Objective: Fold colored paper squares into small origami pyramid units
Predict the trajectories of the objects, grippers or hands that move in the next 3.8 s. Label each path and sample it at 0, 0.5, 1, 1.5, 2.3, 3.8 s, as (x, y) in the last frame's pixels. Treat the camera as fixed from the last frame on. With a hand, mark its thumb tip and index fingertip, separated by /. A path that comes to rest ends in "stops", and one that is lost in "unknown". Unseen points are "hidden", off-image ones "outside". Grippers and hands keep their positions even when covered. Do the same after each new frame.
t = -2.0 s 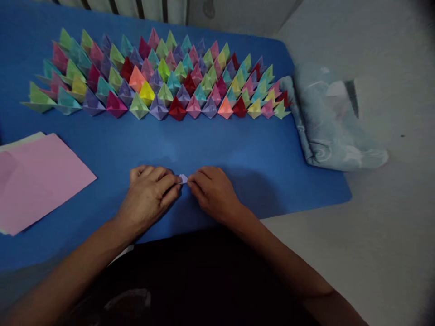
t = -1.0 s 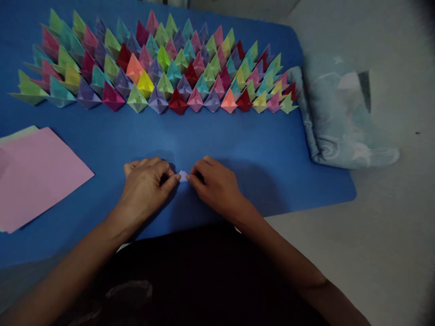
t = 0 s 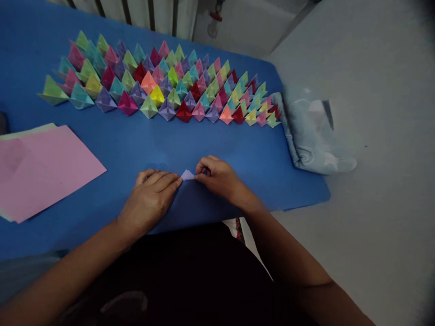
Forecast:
left hand: (175, 186)/(184, 181) (172, 189)/(185, 182) (171, 188)/(182, 181) (178, 179)/(179, 173) (182, 177)/(179, 183) (173, 187)/(186, 179)
right hand: (199, 175)/(198, 176) (188, 176)/(188, 179) (190, 177)/(189, 178) (190, 178)/(188, 176) (190, 178)/(191, 182) (198, 175)/(200, 177)

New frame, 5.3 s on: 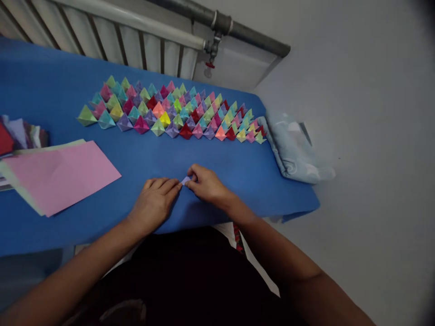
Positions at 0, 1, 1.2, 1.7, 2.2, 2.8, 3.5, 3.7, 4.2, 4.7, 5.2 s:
lavender origami piece: (186, 181) (197, 207) (206, 217) (208, 224) (201, 220) (198, 221) (199, 220) (199, 220) (198, 221) (196, 211) (192, 212)
left hand: (175, 191)/(184, 184) (195, 214)/(194, 204) (202, 220)/(201, 216) (206, 226)/(205, 224) (204, 220)/(197, 217) (197, 217)/(197, 219) (199, 218)/(198, 219) (199, 217)/(198, 220) (199, 217)/(197, 219) (203, 215)/(194, 206) (185, 209)/(190, 197)
right hand: (187, 181)/(188, 177) (207, 213)/(197, 216) (221, 224)/(210, 227) (212, 219)/(209, 224) (207, 213)/(204, 214) (202, 217)/(205, 218) (204, 214)/(203, 217) (203, 214)/(203, 218) (202, 215)/(203, 220) (205, 210)/(205, 214) (199, 211)/(199, 209)

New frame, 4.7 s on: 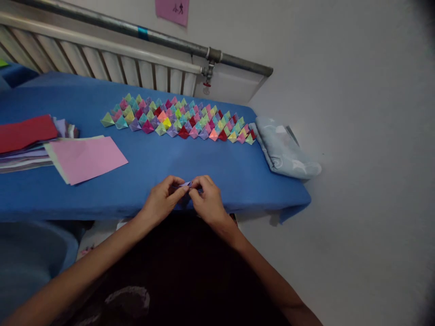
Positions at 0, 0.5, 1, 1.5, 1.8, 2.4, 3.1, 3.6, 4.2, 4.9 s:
lavender origami piece: (185, 187) (183, 191) (185, 180) (189, 152) (189, 150) (189, 149) (188, 151) (185, 147) (185, 152) (186, 154)
left hand: (189, 187)/(184, 185) (177, 188)/(183, 180) (180, 175)/(186, 171) (186, 149)/(188, 148) (185, 147)/(184, 151) (185, 147)/(183, 151) (186, 144)/(188, 143) (181, 143)/(181, 145) (182, 151)/(184, 151) (181, 149)/(182, 154)
right hand: (192, 187)/(192, 190) (188, 190)/(188, 188) (188, 175)/(185, 173) (192, 149)/(189, 146) (191, 147)/(192, 146) (190, 147)/(193, 146) (186, 147)/(187, 148) (192, 149)/(189, 143) (188, 151)/(184, 146) (189, 151)/(188, 155)

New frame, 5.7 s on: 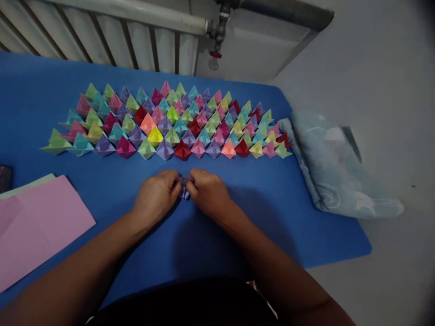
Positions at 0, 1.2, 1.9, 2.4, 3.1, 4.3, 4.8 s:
left hand: (178, 181)/(177, 186) (179, 189)/(178, 189) (179, 185)/(177, 189) (180, 187)/(180, 187) (173, 182)/(175, 179) (186, 185)/(186, 174) (186, 187)/(183, 185)
right hand: (189, 179)/(189, 180) (189, 187)/(189, 187) (188, 182)/(187, 184) (190, 186)/(190, 186) (200, 182)/(200, 186) (189, 177)/(190, 182) (185, 182)/(187, 188)

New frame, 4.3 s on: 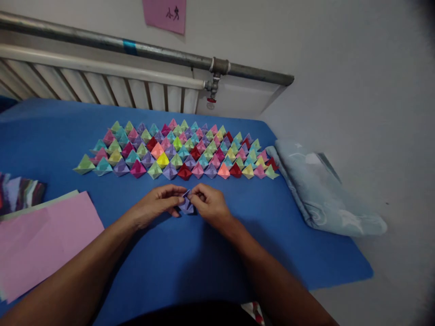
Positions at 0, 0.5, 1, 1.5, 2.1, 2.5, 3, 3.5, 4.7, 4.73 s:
lavender origami piece: (186, 204) (181, 205) (178, 203) (177, 202) (177, 202) (173, 193) (175, 195) (179, 192) (187, 200) (189, 197)
left hand: (187, 201)/(187, 192) (187, 202)/(185, 202) (184, 197)/(181, 198) (185, 195)/(181, 197) (182, 197)/(183, 197) (178, 188)/(178, 188) (175, 191)/(177, 191) (175, 191)/(176, 186) (176, 190)/(176, 189) (177, 191)/(177, 190)
right hand: (190, 194)/(191, 199) (187, 199)/(188, 204) (187, 190)/(188, 198) (186, 193)/(188, 201) (187, 195)/(189, 204) (189, 194)/(190, 200) (182, 203)/(180, 198) (188, 204)/(181, 204) (192, 207)/(190, 210) (195, 204)/(193, 206)

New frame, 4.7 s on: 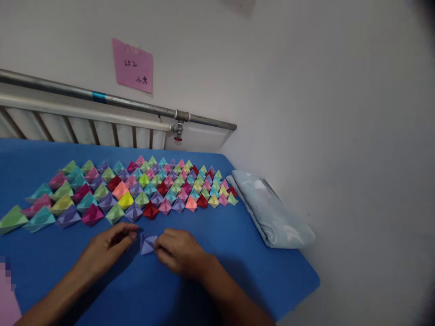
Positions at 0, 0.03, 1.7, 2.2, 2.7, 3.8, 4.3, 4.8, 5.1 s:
lavender origami piece: (149, 244) (151, 240) (197, 163) (197, 163) (197, 163) hidden hidden hidden hidden
pink paper square: (7, 303) (7, 303) (7, 303) (7, 303) (7, 303) (7, 303) (38, 292) (66, 283) (126, 296)
right hand: (156, 251)/(154, 255) (159, 247)/(157, 250) (201, 166)/(199, 168) (201, 164)/(199, 165) (192, 234)/(188, 238) (170, 292)/(165, 284) (178, 288)/(169, 286) (175, 295)/(167, 284) outside/(144, 321)

